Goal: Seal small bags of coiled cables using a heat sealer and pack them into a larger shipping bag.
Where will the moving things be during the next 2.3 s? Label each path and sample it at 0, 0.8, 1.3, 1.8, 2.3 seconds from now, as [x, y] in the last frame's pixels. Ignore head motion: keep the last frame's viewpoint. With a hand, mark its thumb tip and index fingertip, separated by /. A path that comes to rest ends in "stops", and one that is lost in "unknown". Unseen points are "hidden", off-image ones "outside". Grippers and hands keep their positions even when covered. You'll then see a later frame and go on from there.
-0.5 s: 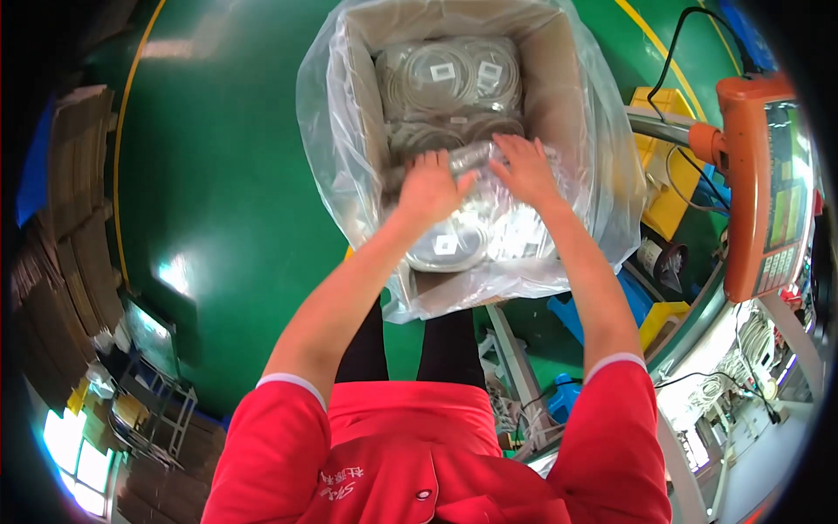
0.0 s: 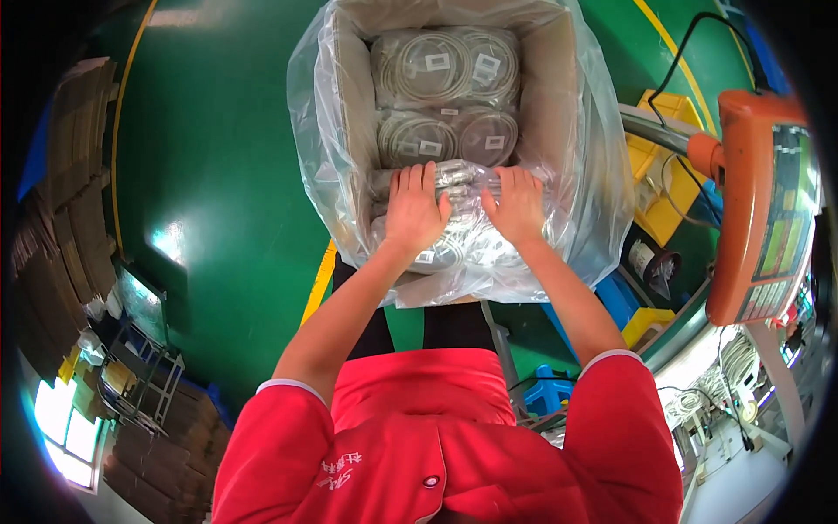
stack of bagged coiled cables: [458, 216] [451, 209] [450, 196] stops
left hand: [444, 194]/[432, 165] [476, 257]/[503, 252] [464, 251]/[489, 247] [437, 254]/[434, 254] [449, 234]/[452, 230]
right hand: [490, 193]/[501, 172] [481, 159]/[492, 166] [489, 196]/[494, 177] [491, 249]/[488, 251] [475, 230]/[473, 225]

